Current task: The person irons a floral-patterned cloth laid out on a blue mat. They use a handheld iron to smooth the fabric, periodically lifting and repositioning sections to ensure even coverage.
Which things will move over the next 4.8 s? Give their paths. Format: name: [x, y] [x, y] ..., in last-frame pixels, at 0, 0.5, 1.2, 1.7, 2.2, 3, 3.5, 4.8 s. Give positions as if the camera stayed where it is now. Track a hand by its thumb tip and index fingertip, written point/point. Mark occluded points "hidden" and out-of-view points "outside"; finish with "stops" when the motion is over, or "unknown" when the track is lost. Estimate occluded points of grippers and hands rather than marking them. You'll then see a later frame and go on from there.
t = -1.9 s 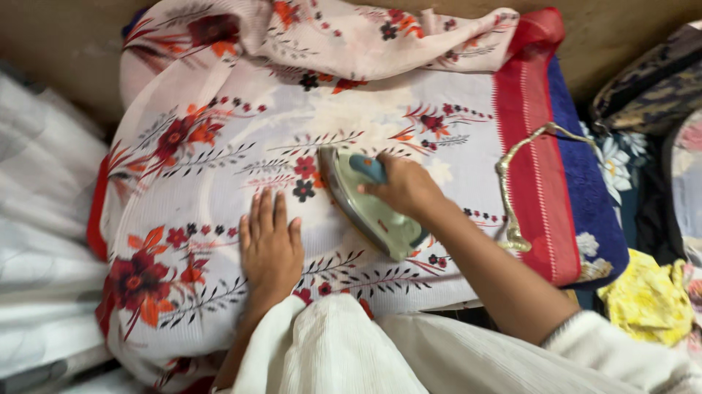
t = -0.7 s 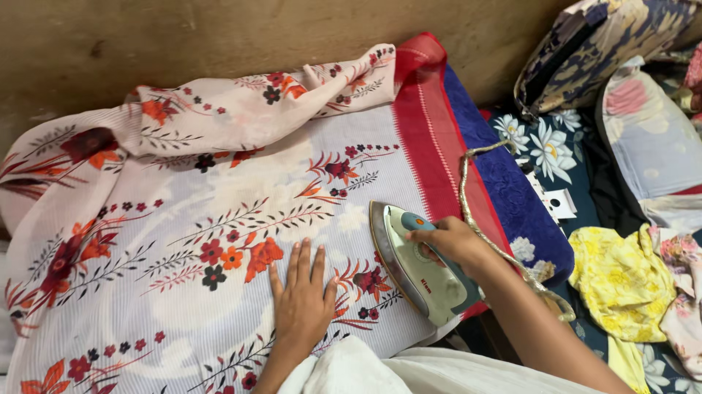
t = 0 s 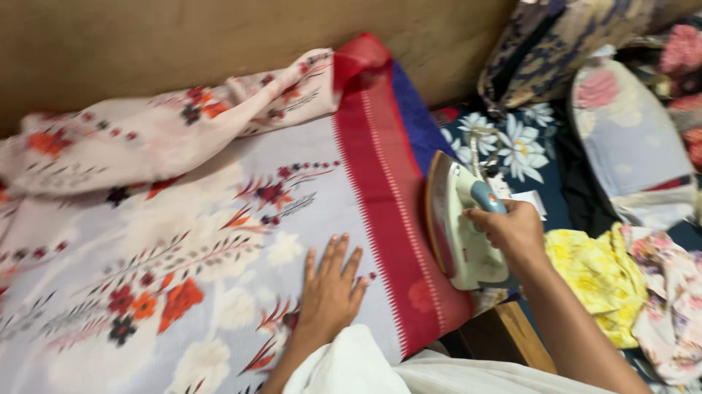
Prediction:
pale green iron with teal handle: [469, 222] [497, 195] [518, 212] [518, 207] [516, 216] stops
floral cloth with red borders: [219, 235] [219, 235] [219, 235] [219, 235] [219, 235] [219, 235] [236, 246] [250, 277]
left hand: [365, 279]/[356, 246] [402, 264]/[391, 224] [363, 276]/[357, 243] [361, 281]/[357, 248] [362, 280]/[358, 248] [320, 286]/[312, 258] [160, 356]/[125, 361] [362, 273]/[362, 265]
right hand: [470, 214]/[479, 223] [520, 216]/[516, 214] [514, 240]/[525, 232] [509, 235]/[519, 223] [500, 242]/[509, 239] [442, 293]/[491, 268] [267, 278]/[264, 259] [387, 164]/[379, 149]

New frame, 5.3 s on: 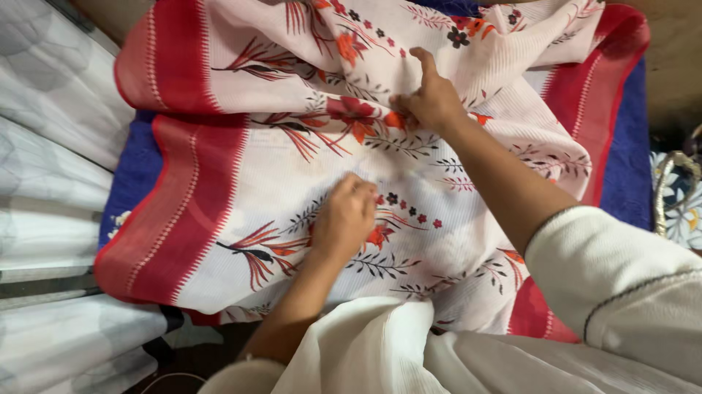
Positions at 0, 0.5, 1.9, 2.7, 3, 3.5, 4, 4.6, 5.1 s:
floral cloth with red borders: [367, 170] [352, 171] [366, 143] [347, 165] [351, 177] [359, 209] [362, 214] [355, 201] [352, 170]
left hand: [372, 195]/[374, 190] [273, 113]/[223, 61] [278, 49]/[271, 22] [232, 191]/[215, 163] [247, 233]/[235, 202] [277, 294]/[251, 256] [304, 326]/[298, 320] [232, 227]/[214, 198] [255, 106]/[223, 46]
right hand: [399, 101]/[414, 62] [417, 69]/[426, 70] [422, 53]/[471, 9] [463, 242]/[494, 224] [469, 268]/[480, 251] [480, 311]/[488, 295] [497, 356]/[480, 345] [399, 240]/[412, 209] [407, 109]/[452, 66]

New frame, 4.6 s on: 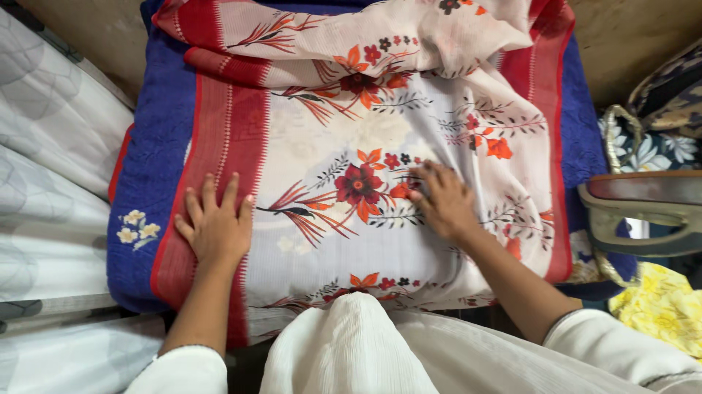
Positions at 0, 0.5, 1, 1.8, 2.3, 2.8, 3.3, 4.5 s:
pale green iron with teal handle: [647, 213] [647, 213] [647, 213] [647, 213] [647, 213] [646, 217] [643, 168] [444, 156]
floral cloth with red borders: [362, 170] [352, 147] [365, 148] [356, 139] [361, 149] stops
left hand: [255, 200]/[235, 175] [266, 92]/[237, 39] [284, 19]/outside [293, 113]/[284, 86] [293, 202]/[275, 174] [409, 217]/[401, 187] [385, 215]/[376, 185] [300, 195]/[276, 160]
right hand: [408, 193]/[415, 167] [397, 90]/[430, 51] [425, 35]/[425, 27] [388, 127]/[399, 102] [588, 249]/[654, 269] [629, 236]/[649, 234] [666, 190]/[669, 185] [437, 116]/[450, 134]

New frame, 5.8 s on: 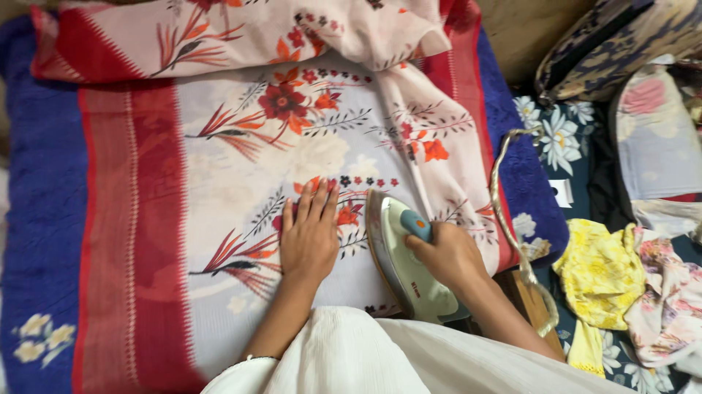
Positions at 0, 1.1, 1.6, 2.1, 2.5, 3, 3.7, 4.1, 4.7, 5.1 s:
pale green iron with teal handle: [411, 260] [305, 163] [206, 141] [221, 190] [195, 151] [181, 207] [196, 295] [201, 241] [192, 261] [180, 203]
floral cloth with red borders: [280, 181] [280, 181] [280, 181] [296, 171] [290, 181] [276, 156] [273, 204] [268, 212] [256, 219] [243, 205]
left hand: [340, 216]/[332, 184] [204, 240]/[167, 215] [156, 244]/[121, 224] [117, 244]/[100, 240] [123, 246]/[113, 242] [131, 296]/[109, 281] [112, 356]/[103, 350] [124, 366]/[108, 364] [111, 369]/[105, 367] [125, 332]/[109, 335]
right hand: [410, 243]/[427, 249] [271, 151]/[296, 150] [151, 123]/[180, 117] [152, 187]/[182, 185] [121, 131]/[145, 138] [95, 184]/[129, 191] [140, 317]/[158, 309] [129, 249]/[149, 253] [112, 258]/[138, 271] [91, 183]/[136, 190]

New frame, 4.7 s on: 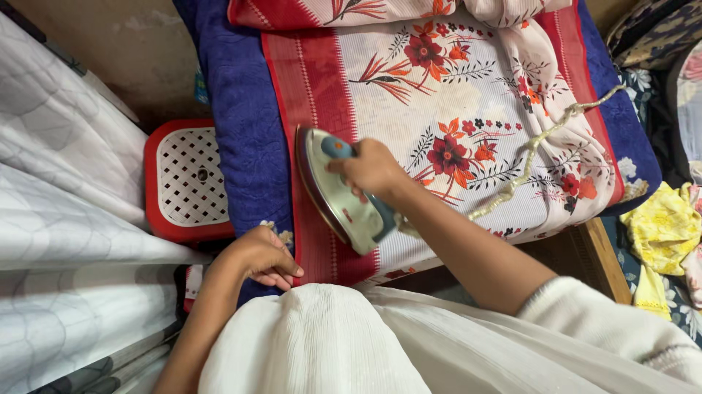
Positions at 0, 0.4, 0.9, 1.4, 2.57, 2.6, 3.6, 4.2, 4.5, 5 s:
pale green iron with teal handle: [344, 188] [328, 140] [354, 202] [324, 124] [367, 225] [369, 228] [432, 206] [419, 115] [426, 87] [439, 66]
floral cloth with red borders: [433, 137] [432, 121] [427, 131] [431, 112] [426, 130] stops
left hand: [298, 272]/[290, 272] [310, 241]/[292, 246] [293, 209]/[290, 212] [297, 214]/[292, 214] [249, 197]/[262, 195] [250, 196]/[262, 196] [357, 191]/[342, 157] [362, 191]/[341, 157] stops
right hand: [327, 167]/[345, 179] [306, 105]/[331, 115] [344, 179]/[364, 170] [308, 87]/[326, 88] [361, 223]/[368, 199] [363, 228]/[370, 203] [428, 187]/[442, 170] [418, 99]/[425, 86] [425, 67]/[427, 48] [436, 38]/[442, 34]

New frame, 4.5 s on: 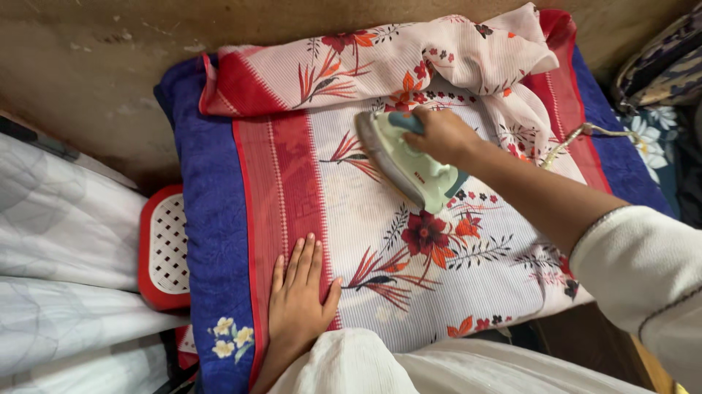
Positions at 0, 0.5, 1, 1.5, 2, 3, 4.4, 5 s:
pale green iron with teal handle: [410, 159] [428, 131] [430, 242] [455, 282] [503, 174] [488, 264] [694, 147] [696, 184]
left hand: [339, 281]/[316, 244] [335, 281]/[314, 242] [328, 274]/[309, 237] [354, 251]/[323, 224] [361, 255]/[333, 225] [358, 250]/[332, 220] [392, 243]/[359, 230] [392, 241]/[359, 228]
right hand: [406, 140]/[410, 118] [422, 105]/[430, 98] [414, 235]/[423, 215] [451, 262]/[471, 251] [497, 144]/[512, 147] [479, 252]/[489, 247] outside [691, 209]/[686, 203]

